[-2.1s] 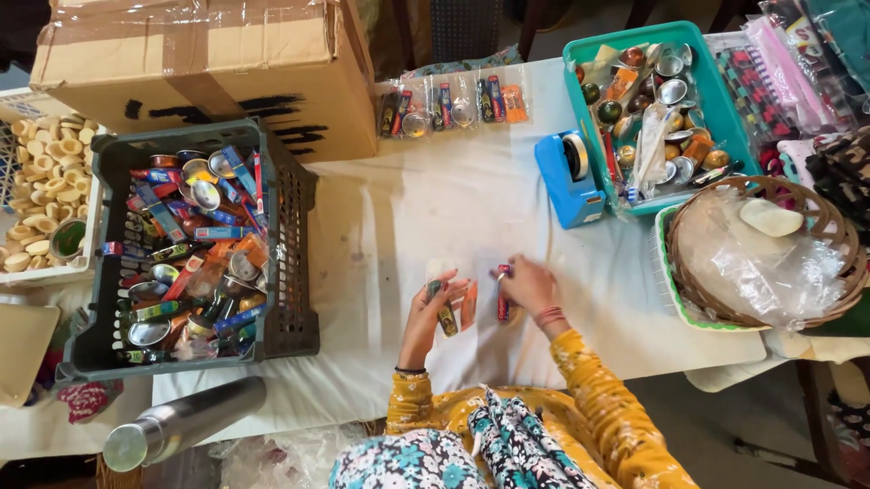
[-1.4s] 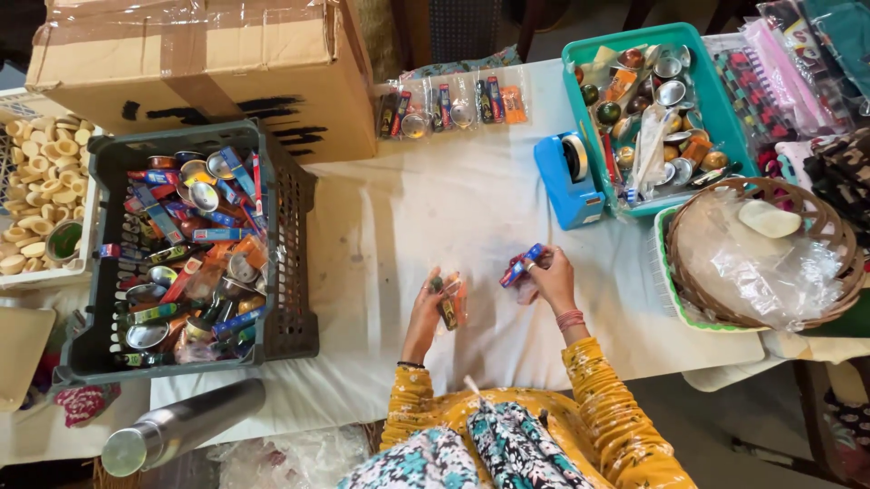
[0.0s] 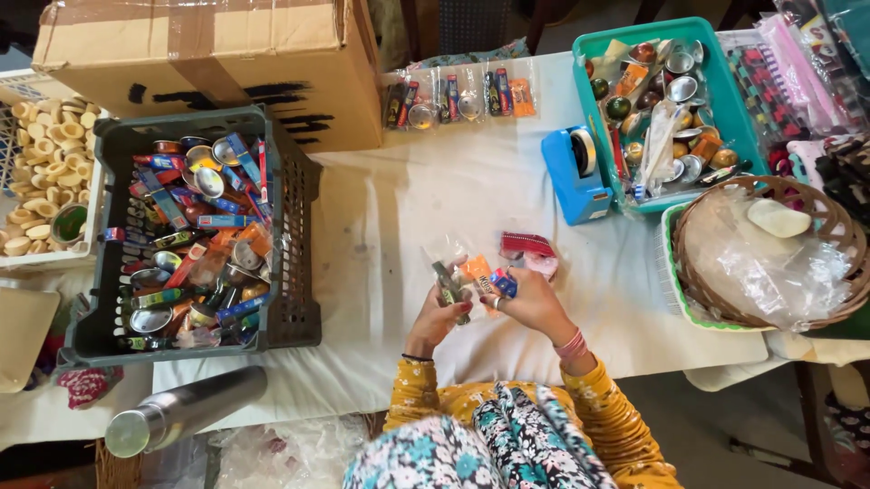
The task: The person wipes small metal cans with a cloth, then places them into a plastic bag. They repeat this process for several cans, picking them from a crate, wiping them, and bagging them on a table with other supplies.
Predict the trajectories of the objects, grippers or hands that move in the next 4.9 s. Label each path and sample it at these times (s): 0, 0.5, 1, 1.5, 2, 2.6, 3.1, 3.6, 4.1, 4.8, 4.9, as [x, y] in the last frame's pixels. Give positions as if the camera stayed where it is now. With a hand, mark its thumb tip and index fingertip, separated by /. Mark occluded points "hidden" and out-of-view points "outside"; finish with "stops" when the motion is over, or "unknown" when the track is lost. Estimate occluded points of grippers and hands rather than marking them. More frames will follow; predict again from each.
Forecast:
clear plastic bag with mini bottle and orange packet: [466, 283] [472, 286] [488, 305] [487, 305] [494, 311] [477, 298] [464, 270] [468, 248] [459, 147] [451, 87] [453, 89]
small blue and red toothpaste box: [503, 284] [526, 279] [512, 229] [499, 238] [506, 262] [477, 297] [462, 269] [467, 246] [455, 144] [447, 83] [448, 85]
left hand: [464, 305]/[456, 266] [465, 291]/[465, 264] [486, 312]/[495, 280] [486, 316]/[497, 283] [490, 314]/[500, 298] [463, 282]/[479, 272] [454, 278]/[456, 259] [443, 265]/[448, 261] [436, 166]/[428, 152] [423, 95]/[424, 88] [427, 111]/[425, 92]
right hand: [487, 299]/[503, 291] [502, 296]/[509, 283] [522, 231]/[522, 205] [513, 241]/[524, 216] [498, 255]/[518, 219] [511, 249]/[500, 228] [498, 274]/[492, 267] [495, 256]/[491, 248] [489, 163]/[486, 156] [484, 104]/[477, 100] [481, 100]/[478, 99]

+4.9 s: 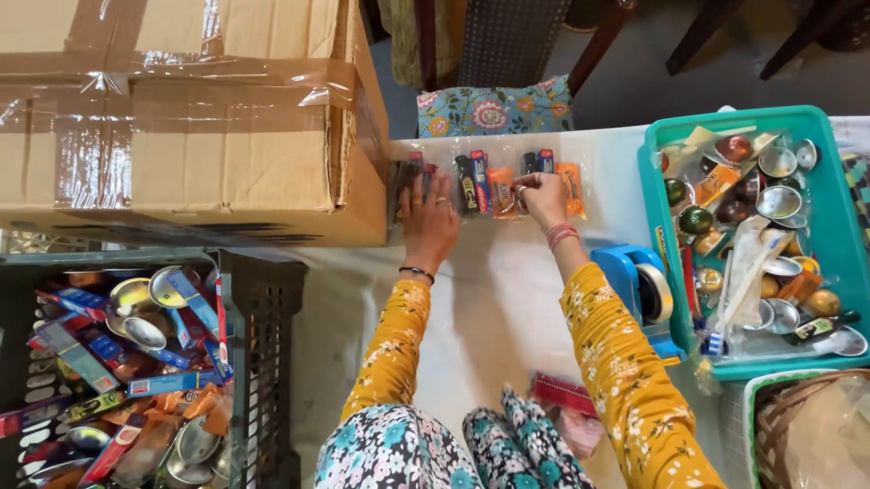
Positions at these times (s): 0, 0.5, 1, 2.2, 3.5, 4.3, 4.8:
small blue and red toothpaste box: [480, 182] [487, 198] stops
left hand: [448, 209]/[447, 183] [460, 263]/[436, 233] [196, 445]/[189, 422] [142, 368]/[112, 371] [29, 429]/[43, 406] [181, 384]/[169, 365] [126, 381]/[106, 379]
right hand: [518, 188]/[513, 185] [524, 250]/[530, 249] [545, 456]/[548, 424] [541, 470]/[545, 439] stops

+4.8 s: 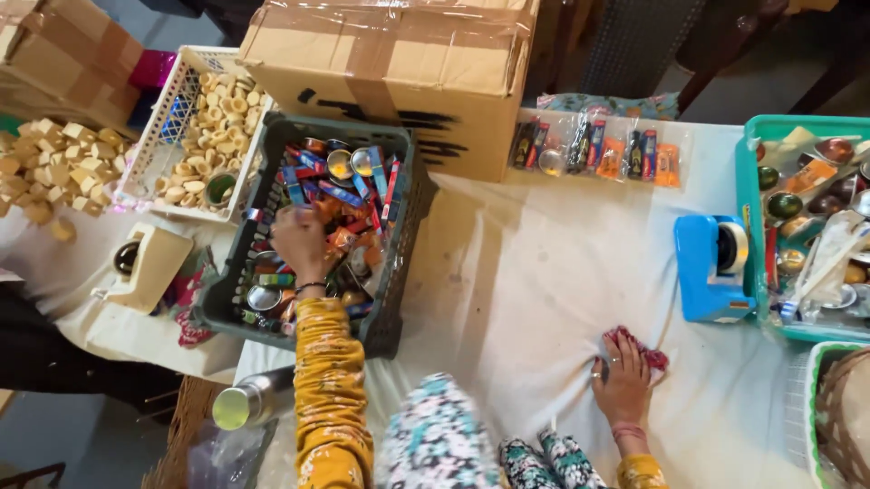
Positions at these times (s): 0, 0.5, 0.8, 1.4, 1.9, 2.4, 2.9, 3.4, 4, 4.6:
red patterned cloth: [639, 355] [639, 355] [639, 355] [639, 355] [639, 355] [639, 355] [636, 359] [622, 344] [623, 333] [562, 307]
small blue and red toothpaste box: hidden [517, 337] [554, 339] [575, 357] [561, 368] stops
small orange packet: hidden [569, 382] [599, 378] [611, 356] [585, 343] [584, 332] [629, 359] stops
left hand: [317, 212]/[306, 208] [532, 338]/[527, 346] [568, 342]/[567, 336] [581, 322]/[573, 324] [319, 215]/[318, 223] [287, 234]/[279, 230] [316, 245]/[302, 221] [293, 233]/[272, 221] [500, 326]/[507, 333] [547, 337]/[563, 342]
right hand: [598, 363]/[608, 337] [583, 344]/[578, 324] [584, 330]/[579, 327] [607, 328]/[592, 318] [586, 327]/[588, 325] [587, 331]/[587, 329] [590, 344]/[591, 331] [639, 351]/[641, 341] [631, 350]/[624, 339] [567, 350]/[570, 340]

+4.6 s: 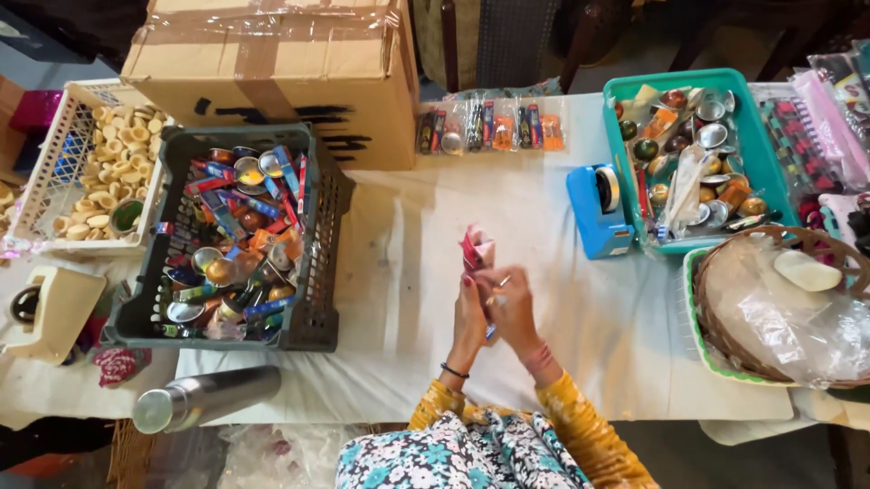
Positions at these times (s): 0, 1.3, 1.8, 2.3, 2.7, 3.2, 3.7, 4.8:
red patterned cloth: [476, 251] [490, 283] [491, 288] [486, 291] [484, 289] [510, 269] [506, 264] [498, 256]
miniature dark green bottle: hidden [511, 272] [509, 276] [493, 268] [488, 263] [496, 286] stops
left hand: [469, 282]/[488, 288] [488, 290]/[497, 281] [489, 290]/[500, 286] [498, 291]/[482, 280] [483, 285]/[485, 285] [496, 290]/[496, 281] [492, 289]/[489, 288] [487, 286]/[496, 279]
right hand: [483, 284]/[482, 273] [508, 279]/[505, 265] [508, 279]/[501, 271] [498, 287]/[485, 292] [499, 288]/[488, 283] [531, 262]/[537, 260] [511, 243]/[494, 233] [520, 249]/[505, 247]

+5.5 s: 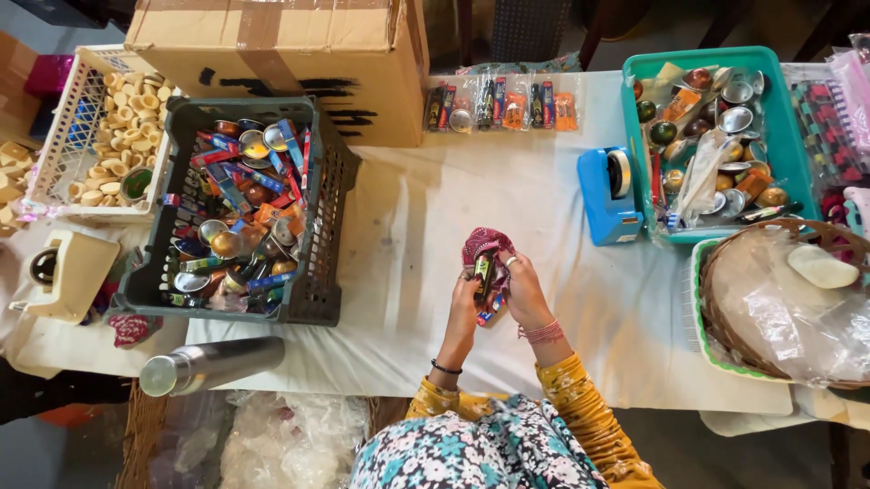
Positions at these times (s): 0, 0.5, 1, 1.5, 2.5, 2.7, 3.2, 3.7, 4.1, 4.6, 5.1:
red patterned cloth: [487, 253] [490, 248] [545, 244] [583, 239] [488, 238] [495, 245] [516, 251] [528, 240] [555, 250] [551, 256] [509, 253]
small blue and red toothpaste box: [491, 308] [491, 308] [491, 308] [491, 308] [491, 308] [491, 308] [491, 308] [491, 308] [491, 308] [497, 298] [488, 287]
miniature dark green bottle: [483, 276] [488, 274] [513, 271] [504, 282] [468, 265] [471, 275] [502, 292] [514, 278] [459, 256] [423, 261] [423, 261]
left hand: [475, 279]/[485, 272] [474, 271]/[486, 266] [499, 273]/[506, 264] [493, 289]/[497, 275] [456, 266]/[471, 262] [460, 264]/[476, 267] [500, 285]/[506, 309] [504, 297]/[503, 319] [466, 278]/[468, 284] [498, 316]/[483, 301] [492, 295]/[484, 287]
right hand: [503, 248]/[489, 248] [505, 249]/[492, 250] [554, 249]/[550, 236] [588, 244]/[588, 226] [489, 272]/[479, 245] [493, 271]/[482, 254] [537, 243]/[521, 242] [536, 243]/[521, 249] [569, 249]/[565, 240] [559, 263]/[558, 248] [505, 273]/[526, 246]

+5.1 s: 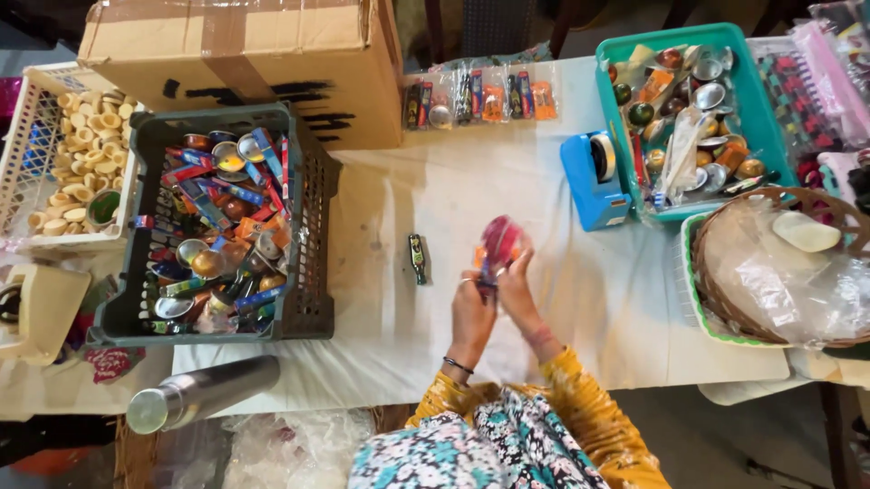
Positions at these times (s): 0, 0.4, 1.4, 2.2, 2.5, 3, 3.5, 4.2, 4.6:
red patterned cloth: [502, 242] [538, 244] [507, 250] [501, 256] [493, 251] [499, 254] [517, 254] [477, 233] [486, 238]
small blue and red toothpaste box: [487, 276] [521, 279] [502, 252] [496, 229] [457, 253] [443, 240] [431, 230] [381, 245] [381, 245]
small orange packet: [480, 255] [480, 255] [480, 255] [480, 255] [480, 255] [480, 255] [480, 255] [480, 236] [480, 225]
left hand: [489, 285]/[481, 277] [507, 296]/[510, 293] [492, 282]/[488, 272] [472, 255]/[461, 260] [449, 254]/[451, 247] [479, 267]/[478, 250] [437, 235]/[424, 216] [476, 253]/[487, 248] [446, 231]/[471, 212]
right hand: [499, 262]/[518, 234] [545, 235]/[530, 241] [501, 250]/[491, 246] [491, 260]/[481, 255] [485, 261]/[480, 258] [489, 257]/[487, 246] [508, 256]/[507, 255] [490, 267]/[484, 247] [471, 279]/[467, 252]

